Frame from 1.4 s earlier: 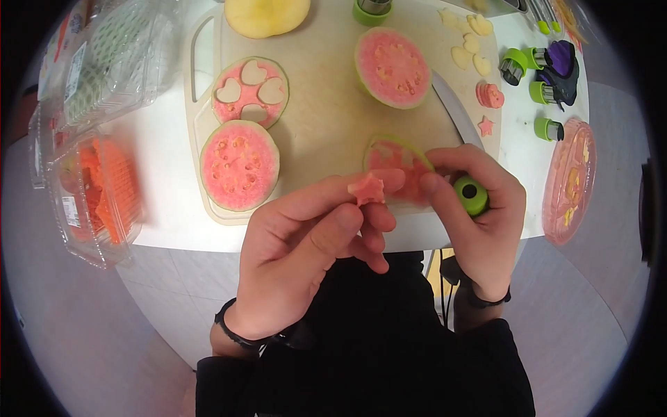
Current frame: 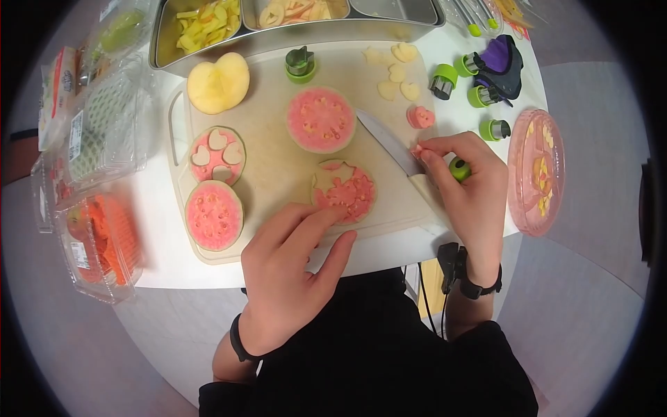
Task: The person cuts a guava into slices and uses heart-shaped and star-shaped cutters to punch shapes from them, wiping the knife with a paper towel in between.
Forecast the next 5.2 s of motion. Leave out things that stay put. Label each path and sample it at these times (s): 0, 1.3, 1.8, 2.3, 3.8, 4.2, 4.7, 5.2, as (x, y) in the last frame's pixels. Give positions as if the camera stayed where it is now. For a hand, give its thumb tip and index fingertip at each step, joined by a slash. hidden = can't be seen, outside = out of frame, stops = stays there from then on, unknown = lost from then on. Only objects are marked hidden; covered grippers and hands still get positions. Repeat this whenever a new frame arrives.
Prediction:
green-handled star cutter: (459, 169) (399, 213) (384, 217) (377, 220) (375, 219) (372, 215) (377, 216) (382, 216)
left hand: (340, 238)/(337, 214) (334, 264)/(341, 240) (333, 249)/(337, 234) (331, 249)/(336, 238) (331, 246)/(335, 235) (331, 244)/(334, 235) (329, 247)/(330, 236) (328, 251)/(328, 240)
right hand: (432, 153)/(432, 147) (384, 236)/(403, 187) (365, 242)/(395, 219) (356, 244)/(387, 218) (354, 242)/(386, 218) (352, 241)/(390, 204) (369, 235)/(393, 196) (370, 230)/(401, 187)

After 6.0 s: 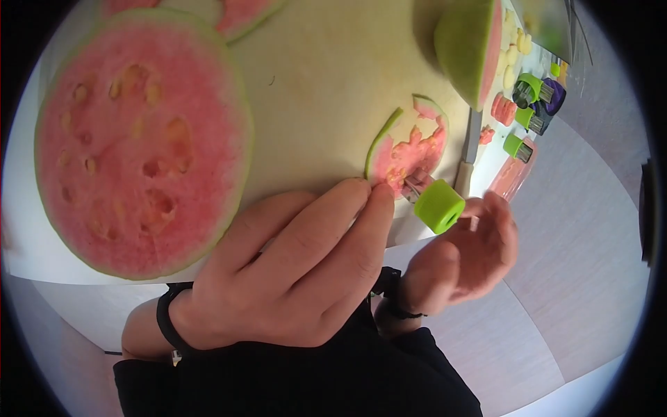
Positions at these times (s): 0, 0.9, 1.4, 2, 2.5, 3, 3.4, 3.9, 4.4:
green-handled star cutter: (435, 203) (426, 193) (432, 199) (436, 188) (437, 184) (459, 210) (446, 206) (461, 231) (459, 229)
left hand: (346, 230)/(360, 218) (346, 241)/(354, 231) (344, 229)/(355, 222) (355, 222)/(365, 213) (356, 217)/(367, 210) (354, 213)/(368, 208) (344, 217)/(365, 212) (345, 227)/(378, 215) (376, 200)/(409, 188)
right hand: (455, 247)/(511, 212) (524, 96)/(495, 116) (549, 101)/(512, 111) (516, 78)/(499, 95) (513, 74)/(494, 89) (607, 215)/(553, 154) (526, 246)/(527, 204) (441, 241)/(460, 208) (438, 247)/(456, 213)

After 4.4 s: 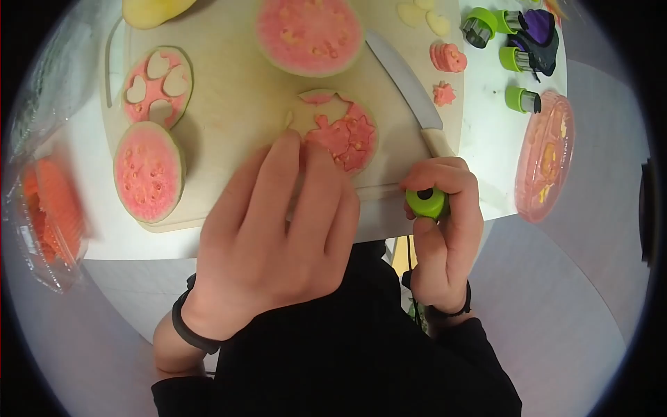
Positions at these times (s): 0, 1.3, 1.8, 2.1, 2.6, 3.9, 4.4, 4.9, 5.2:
green-handled star cutter: (426, 200) (416, 192) (427, 184) (432, 189) (437, 182) (425, 186) (424, 190) (427, 198) (423, 196)
guava slice with star-shaped holes: (336, 130) (336, 130) (332, 141) (332, 142) (333, 143) (330, 146) (333, 141) stops
pink guava star: hidden hidden hidden hidden hidden (345, 192) (353, 173) stops
left hand: (308, 182)/(318, 164) (314, 190)/(316, 172) (328, 240)/(349, 213) (305, 226)/(322, 197) (317, 217)/(314, 183) (349, 216)/(321, 161) (345, 192)/(320, 159) (335, 188)/(308, 151) (335, 183)/(309, 147)
right hand: (418, 226)/(412, 182) (373, 167)/(368, 142) (384, 159)/(382, 134) (392, 164)/(396, 134) (383, 172)/(389, 140) (371, 175)/(382, 140) (369, 178)/(381, 145) (367, 191)/(381, 148) (364, 188)/(380, 143)

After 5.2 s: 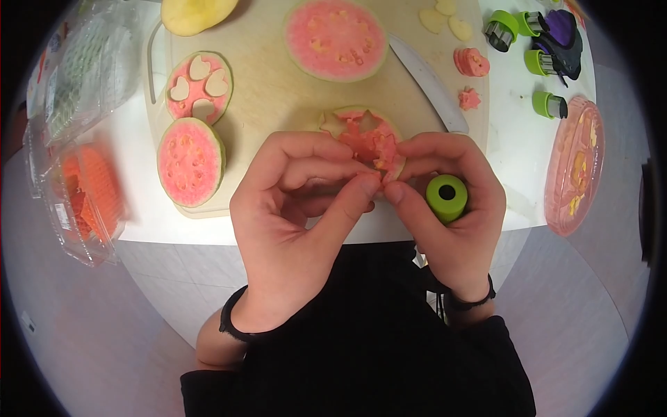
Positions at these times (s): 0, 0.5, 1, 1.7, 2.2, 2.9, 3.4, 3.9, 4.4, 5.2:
green-handled star cutter: (446, 197) (449, 198) (459, 204) (449, 200) (488, 192) (524, 134) (528, 144) (523, 137) (535, 162) (436, 204)
pink guava star: (376, 174) (374, 175) (372, 178) (385, 186) (426, 174) (476, 98) (485, 104) (469, 96) stops
left hand: (362, 180)/(338, 146) (344, 177)/(337, 138) (363, 197)/(334, 137) (363, 201)/(351, 151) (369, 203)/(364, 152) (379, 221)/(399, 187) (382, 234)/(397, 196) unknown
right hand: (391, 187)/(405, 144) (391, 191)/(407, 144) (399, 192)/(413, 151) (387, 191)/(392, 158) (430, 180)/(441, 157) (484, 105)/(488, 97) (500, 113)/(501, 103) (489, 107)/(492, 97) (505, 121)/(512, 108) (401, 185)/(403, 158)

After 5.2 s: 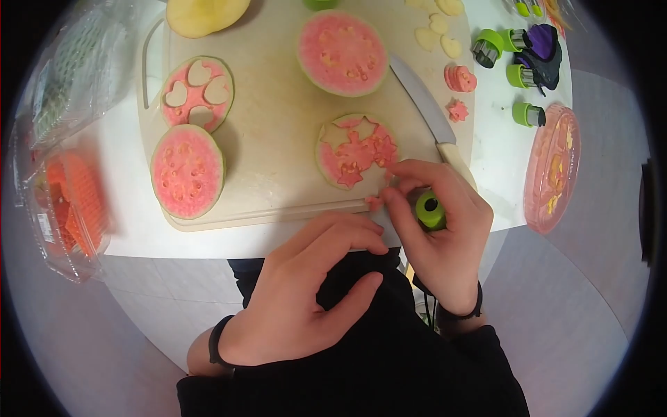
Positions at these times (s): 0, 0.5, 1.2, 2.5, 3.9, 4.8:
green-handled star cutter: (430, 210) (408, 177) (456, 187) (465, 178) (428, 189) (322, 154)
guava slice with star-shaped holes: (357, 151) (357, 154) (375, 192) (381, 193) (181, 72) (180, 87)
left hand: (360, 276)/(379, 247) (319, 209)/(327, 161) (335, 209)/(324, 127) (351, 224)/(350, 176) (131, 87)/(148, 55) (99, 135)/(115, 94)
right hand: (396, 193)/(399, 168) (376, 163)/(393, 127) (406, 199)/(422, 169) (395, 190)/(416, 149) (379, 194)/(375, 150) (314, 191)/(302, 110)

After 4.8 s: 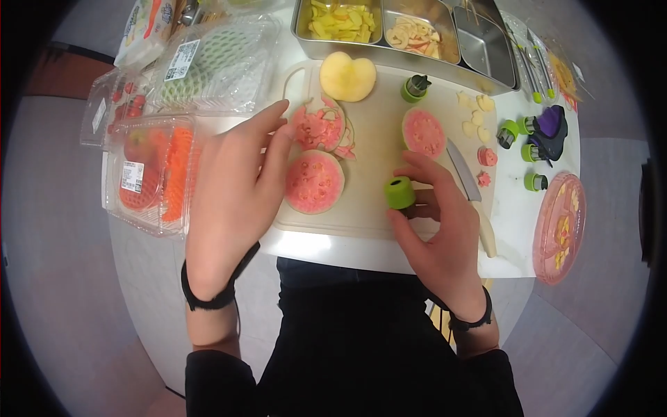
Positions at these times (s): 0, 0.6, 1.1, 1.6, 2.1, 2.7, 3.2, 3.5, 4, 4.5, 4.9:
green-handled star cutter: (400, 195) (371, 156) stops
white paper towel: hidden hidden hidden hidden hidden hidden outside outside outside (462, 80) (472, 216)
plastic pack of paper towels: (146, 28) (146, 28) (146, 28) (146, 28) (146, 28) (146, 28) (153, 8) (147, 8) (148, 15) stops
left hand: (288, 129)/(289, 109) (251, 165)/(272, 122) (338, 216)/(336, 116) (155, 223)/(243, 108) outside/(125, 1) outside/(131, 4) unknown
right hand: (400, 210)/(407, 163) (384, 173)/(371, 146) (358, 230)/(352, 146) (360, 255)/(366, 144) (460, 256)/(461, 179) (457, 203)/(457, 140) (448, 204)/(446, 145) (449, 213)/(447, 157) (450, 218)/(448, 159) (512, 152)/(451, 99) (500, 250)/(468, 193)

